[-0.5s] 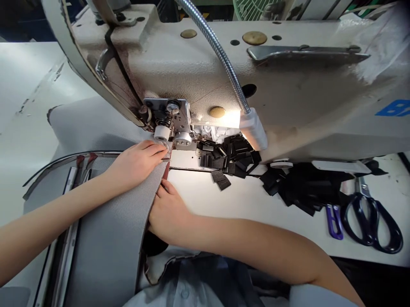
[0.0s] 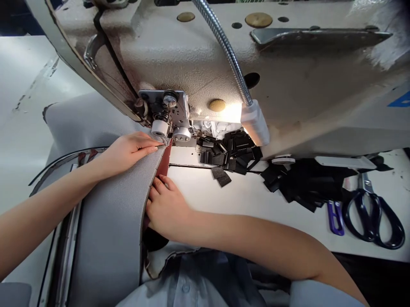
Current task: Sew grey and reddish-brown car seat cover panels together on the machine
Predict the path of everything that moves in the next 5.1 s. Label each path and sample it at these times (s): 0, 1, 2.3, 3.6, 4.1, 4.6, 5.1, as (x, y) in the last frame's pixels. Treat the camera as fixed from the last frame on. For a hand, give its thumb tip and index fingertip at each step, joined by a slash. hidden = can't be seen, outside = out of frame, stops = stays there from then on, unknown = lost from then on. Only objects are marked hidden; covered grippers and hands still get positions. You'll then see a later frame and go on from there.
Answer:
reddish-brown seat cover panel: (160, 171) (163, 162) (159, 238) (162, 238) stops
left hand: (155, 147)/(163, 145) (155, 137)/(156, 142) (161, 143)/(167, 145) (159, 140)/(168, 143) (152, 148)/(170, 146) (153, 149)/(169, 139) (153, 150)/(170, 145)
right hand: (142, 213)/(146, 200) (146, 204)/(147, 195) (154, 192)/(156, 194) (154, 196)/(157, 202) (154, 200)/(156, 202) (152, 201)/(151, 203) (152, 202)/(152, 205)

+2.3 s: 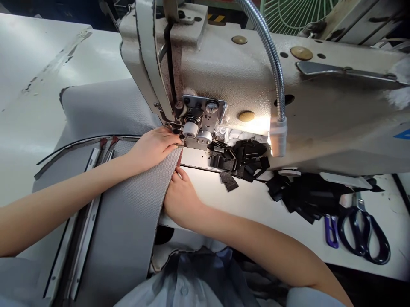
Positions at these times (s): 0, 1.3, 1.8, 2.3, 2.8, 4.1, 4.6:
grey seat cover panel: (112, 200) (115, 197) (113, 196) (115, 199) (117, 198) (117, 190) (106, 199)
reddish-brown seat cover panel: (164, 237) (168, 237) (168, 237) (168, 237) (169, 238) (174, 242) (172, 255)
left hand: (175, 144)/(180, 146) (173, 140)/(181, 144) (167, 148)/(183, 147) (167, 148)/(182, 141) (167, 149)/(182, 146) (172, 146)/(179, 145) (165, 166)/(176, 153)
right hand: (162, 190)/(164, 193) (162, 194)/(164, 200) (161, 198)/(162, 201) (159, 200)/(158, 201) (160, 200)/(159, 203) (164, 188)/(162, 192) (142, 215)/(139, 207)

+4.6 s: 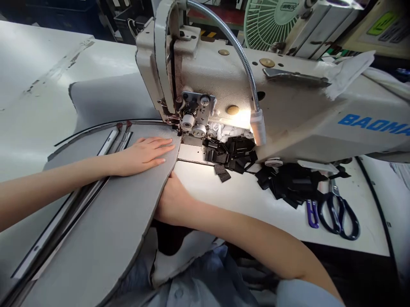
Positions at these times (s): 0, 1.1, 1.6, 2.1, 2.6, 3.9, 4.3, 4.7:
grey seat cover panel: (109, 188) (111, 156) (80, 137) (83, 132) (111, 153) (123, 138) (122, 138) (127, 128)
reddish-brown seat cover panel: (172, 239) (180, 234) (117, 197) outside (108, 262) (121, 241) (127, 238) (140, 221)
left hand: (165, 158)/(174, 148) (168, 179)/(178, 154) (80, 179)/(126, 156) (125, 177)/(142, 165) (131, 213)/(154, 191) (160, 162)/(173, 150) (165, 160)/(175, 148) (170, 149)/(176, 137)
right hand: (143, 203)/(140, 196) (154, 178)/(151, 174) (122, 208)/(113, 197) (114, 220)/(86, 206) (138, 220)/(126, 217) (146, 226)/(143, 217) (151, 223)/(148, 215) (165, 203)/(159, 197)

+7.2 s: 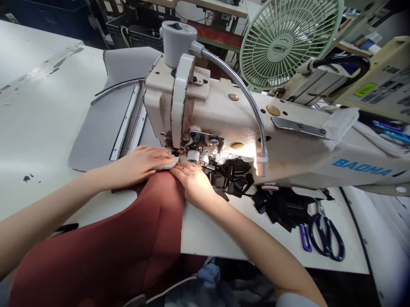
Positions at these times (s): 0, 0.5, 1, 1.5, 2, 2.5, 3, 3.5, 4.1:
reddish-brown seat cover panel: (125, 239) (134, 219) (175, 242) (167, 247) (167, 250) (139, 241) (146, 232) (150, 226) (150, 226)
left hand: (159, 168)/(172, 167) (131, 237)/(149, 219) (167, 228)/(171, 243) (131, 190)/(149, 184) (143, 185)/(158, 169) (115, 195)/(138, 187) (159, 155)/(165, 151) (164, 160)/(168, 159) (165, 158)/(172, 158)
right hand: (181, 179)/(169, 168) (177, 169)/(168, 170) (176, 166)/(171, 169) (176, 166)/(170, 165) (176, 165)/(172, 166) (173, 182)/(169, 174) (177, 185)/(170, 172) (178, 179)/(172, 166) (179, 178)/(172, 165)

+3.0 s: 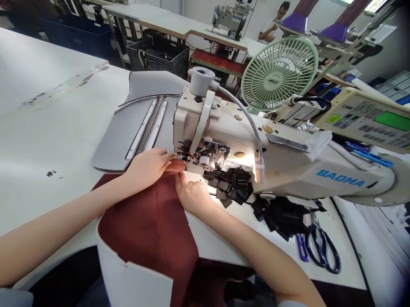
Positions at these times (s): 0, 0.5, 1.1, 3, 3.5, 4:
grey seat cover panel: (142, 124) (145, 123) (143, 123) hidden hidden (102, 117)
reddish-brown seat cover panel: (154, 230) (157, 225) (157, 225) (145, 218) (140, 231) (135, 227)
left hand: (170, 160)/(175, 157) (173, 164)/(176, 165) (174, 163)/(180, 164) unknown
right hand: (184, 188)/(176, 176) (184, 184)/(179, 171) (185, 182)/(179, 170) (176, 189)/(174, 178) (172, 193)/(172, 181) (169, 193)/(169, 182)

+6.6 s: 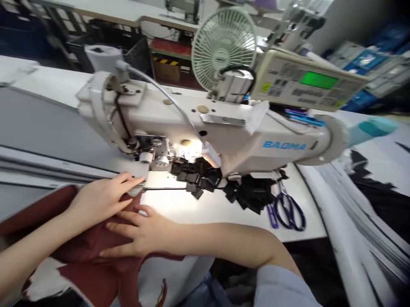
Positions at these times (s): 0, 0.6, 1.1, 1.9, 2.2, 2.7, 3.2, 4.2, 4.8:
grey seat cover panel: (42, 158) (4, 148) (7, 151) (7, 149) (9, 146) (3, 152) (11, 143) (6, 145) (5, 145)
reddish-brown seat cover panel: (106, 247) (105, 256) (114, 250) (110, 251) (115, 243) (121, 239) (136, 230) stops
left hand: (125, 193)/(140, 180) (125, 185)/(142, 174) (128, 183)/(143, 170) (127, 185)/(144, 172) (133, 177)/(143, 170) (133, 179)/(142, 173) (137, 172)/(141, 172) stops
right hand: (130, 245)/(103, 253) (121, 251)/(108, 243) (119, 242)/(106, 236) (122, 234)/(109, 227) (124, 229)/(111, 219) (123, 225)/(113, 214) (127, 216)/(119, 204) (129, 210)/(120, 202) (126, 213)/(121, 202)

